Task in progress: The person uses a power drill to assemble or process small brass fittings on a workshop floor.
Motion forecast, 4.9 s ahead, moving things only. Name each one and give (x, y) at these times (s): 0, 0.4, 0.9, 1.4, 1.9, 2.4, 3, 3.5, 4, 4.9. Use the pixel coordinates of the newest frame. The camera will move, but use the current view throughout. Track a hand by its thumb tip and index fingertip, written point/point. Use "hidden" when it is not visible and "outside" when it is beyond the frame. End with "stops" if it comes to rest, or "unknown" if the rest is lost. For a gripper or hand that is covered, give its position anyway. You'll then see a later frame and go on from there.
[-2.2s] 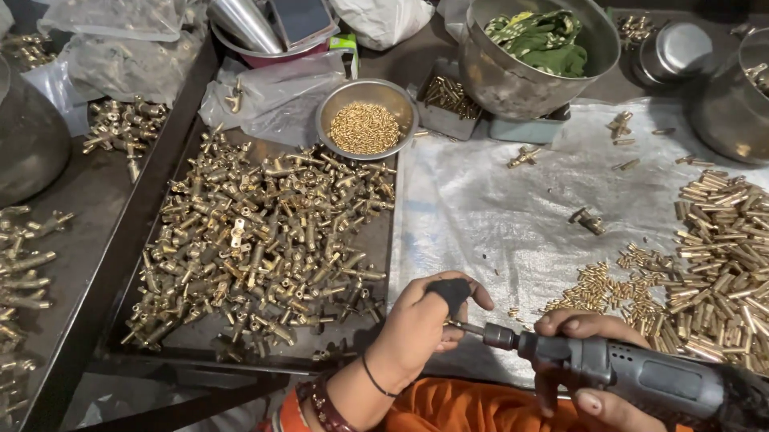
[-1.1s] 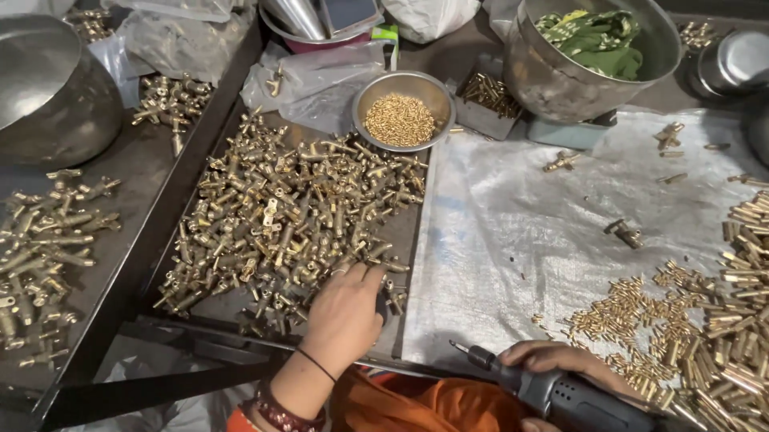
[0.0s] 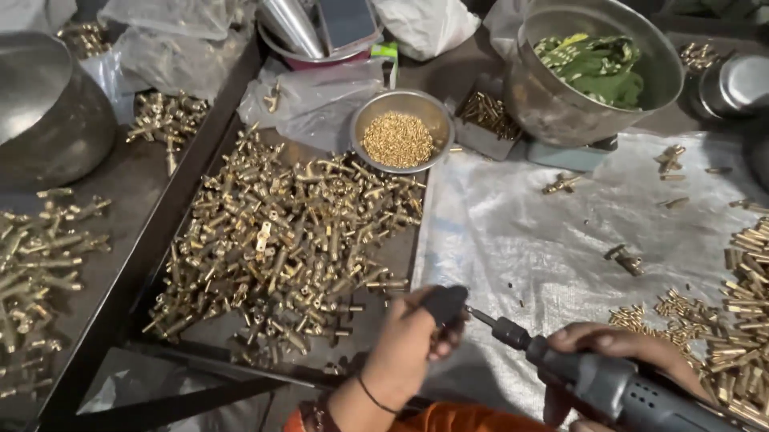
grey power drill: (625, 390) (615, 413) outside outside outside outside outside outside outside outside
brass fitting: (452, 322) (449, 329) (462, 366) (460, 391) hidden hidden hidden hidden hidden hidden
brass fitting: hidden (386, 318) (386, 318) (386, 318) (386, 318) (372, 317) (498, 346) (486, 360) (467, 349) (471, 381)
left hand: (448, 292)/(455, 300) (458, 296)/(473, 327) (472, 327)/(489, 361) (468, 359)/(493, 388) (177, 312)/(151, 282) (355, 342)/(372, 317) (517, 316)/(537, 338) (502, 332)/(530, 363) (474, 317)/(507, 351) (488, 354)/(511, 387)
right hand: (566, 398)/(593, 330) (567, 424)/(582, 364) outside/(563, 430) outside outside outside outside outside/(635, 430) outside/(605, 421) outside

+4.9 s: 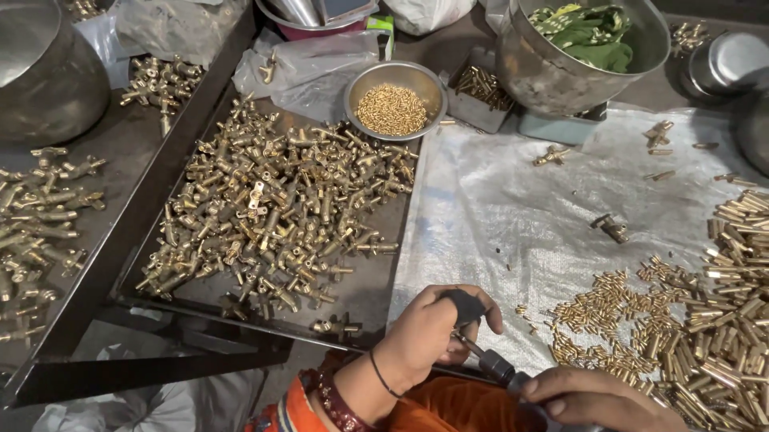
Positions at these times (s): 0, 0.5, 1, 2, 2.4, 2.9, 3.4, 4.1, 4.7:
grey power drill: (547, 410) (611, 405) (569, 409) (601, 397) (608, 398) (622, 385) (623, 399) (630, 399) (623, 405)
brass fitting: (375, 247) (375, 247) (375, 246) (442, 306) (446, 307) (448, 311) (449, 320) (455, 325) (458, 328)
left hand: (473, 298)/(493, 326) (239, 242)/(226, 223) (355, 258)/(358, 248) (448, 272)/(463, 307) (448, 266)/(467, 301) (447, 271)/(473, 292) (451, 277)/(475, 295) (457, 279)/(482, 301) (458, 291)/(484, 308)
right hand: (574, 425)/(554, 407) (582, 412)/(585, 365) (572, 423)/(545, 381) (543, 408)/(568, 351) (548, 410)/(574, 353) (568, 402)/(582, 341) (572, 411)/(589, 352) (586, 412)/(598, 348) (572, 417)/(585, 357)

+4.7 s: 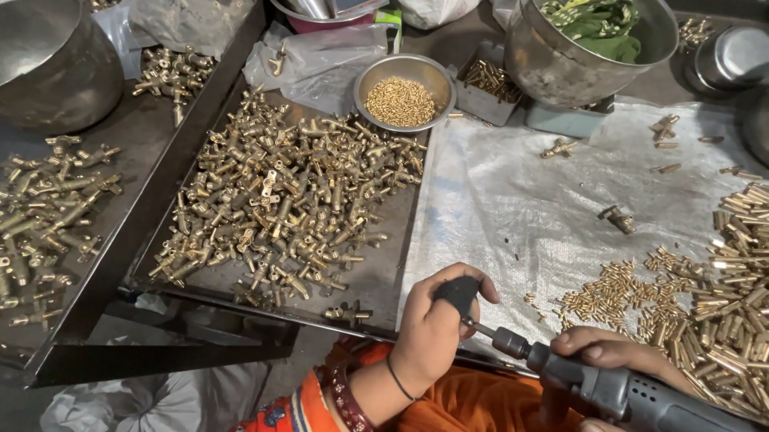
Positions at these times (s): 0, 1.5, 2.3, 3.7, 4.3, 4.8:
grey power drill: (631, 396) (599, 380) (621, 386) (633, 373) (613, 387) (665, 412)
brass fitting: hidden (417, 253) (464, 305) hidden hidden hidden
left hand: (467, 283)/(492, 301) (434, 245)/(433, 247) (479, 275)/(486, 307) (195, 221)/(188, 204) (352, 275)/(357, 264) (499, 266)/(500, 281)
right hand: (580, 408)/(593, 350) (547, 390)/(568, 339) (567, 394)/(592, 340) (590, 384)/(598, 333) (560, 401)/(577, 348) (597, 410)/(634, 363)

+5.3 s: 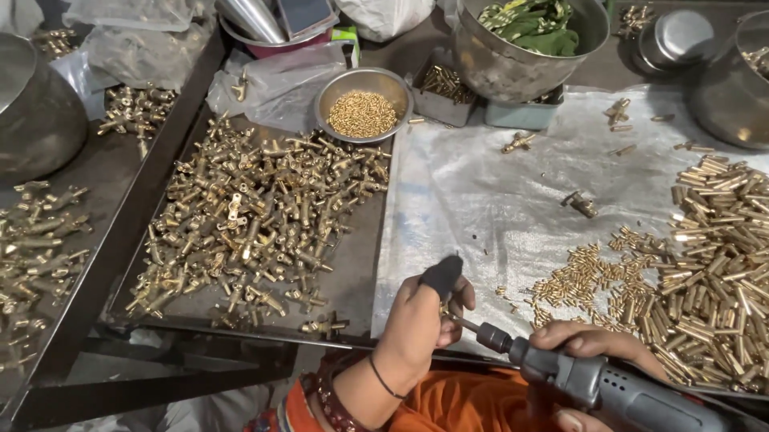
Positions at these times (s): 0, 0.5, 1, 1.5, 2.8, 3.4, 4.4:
grey power drill: (610, 386) (606, 411) (580, 381) (557, 386) (576, 397) (575, 397) (548, 411)
brass fitting: (446, 308) (449, 327) hidden hidden hidden hidden hidden
brass fitting: hidden hidden hidden hidden (428, 321) (441, 339) hidden
brass fitting: (324, 325) (324, 325) (324, 325) (324, 325) (324, 325) (324, 325) (333, 296)
left hand: (451, 265)/(466, 303) (455, 285)/(477, 309) (175, 249)/(164, 249) (305, 278)/(317, 265) (434, 286)/(455, 309) (433, 300)/(456, 316) (334, 278)/(344, 267)
right hand: (557, 399)/(576, 343) (563, 411)/(564, 368) (532, 394)/(549, 343) (509, 400)/(523, 350) (521, 408)/(541, 352) (519, 409)/(529, 358) (495, 415)/(514, 369)

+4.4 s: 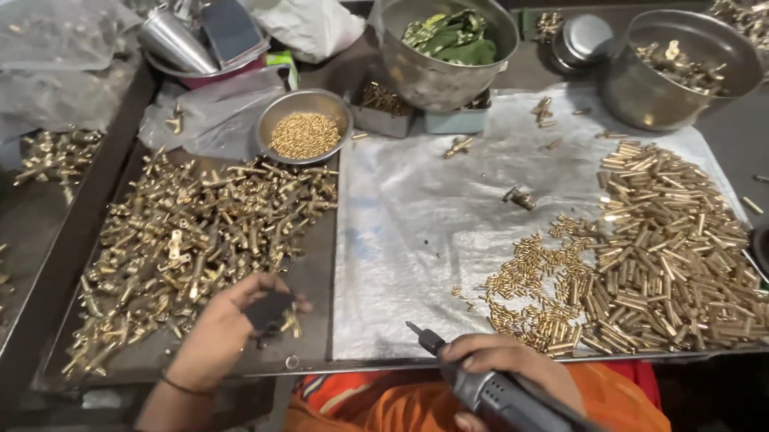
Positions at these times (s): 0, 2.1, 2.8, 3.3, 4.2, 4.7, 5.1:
grey power drill: (502, 398) (493, 418) (481, 424) (529, 385) (498, 421) (451, 415) (450, 407)
brass fitting: hidden hidden (257, 335) (369, 332) (383, 352) (390, 358) (381, 357)
left hand: (287, 301)/(296, 289) (147, 339)/(141, 343) (259, 353)/(265, 320) (375, 298)/(381, 310) (387, 310)/(409, 331) (398, 330)/(414, 353) (371, 326)/(379, 344)
right hand: (456, 412)/(468, 364) (508, 417)/(473, 398) outside/(452, 401) (480, 403)/(491, 339) (526, 425)/(487, 402) outside outside

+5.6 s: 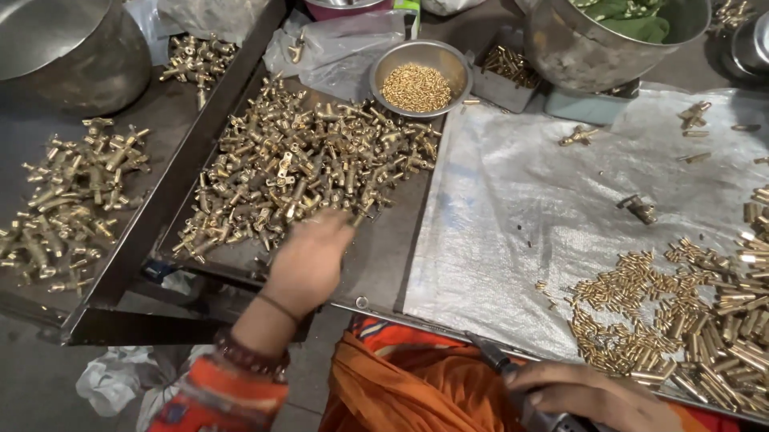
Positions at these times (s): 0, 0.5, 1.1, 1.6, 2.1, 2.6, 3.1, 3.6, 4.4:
grey power drill: (547, 414) (585, 406) (615, 407) (615, 416) (620, 388) (581, 404) (604, 389) (631, 399) (535, 389)
brass fitting: hidden (440, 293) (459, 310) (459, 326) hidden hidden hidden hidden hidden
brass fitting: hidden hidden hidden hidden hidden hidden (405, 269) (480, 303) (481, 326)
left hand: (326, 245)/(343, 226) (448, 273)/(453, 271) (471, 278)/(485, 314) (478, 291)/(500, 314) (319, 246)/(324, 249) (360, 224)/(361, 207) (410, 244)/(423, 253) (492, 266)/(501, 304) (492, 294)/(508, 317)
right hand: (565, 420)/(542, 400) (587, 411)/(569, 381) (625, 410)/(588, 372) (632, 405)/(590, 384) (565, 402)/(583, 352) (574, 423)/(561, 371) (550, 394)/(570, 349) (574, 404)/(604, 355) outside/(523, 405)

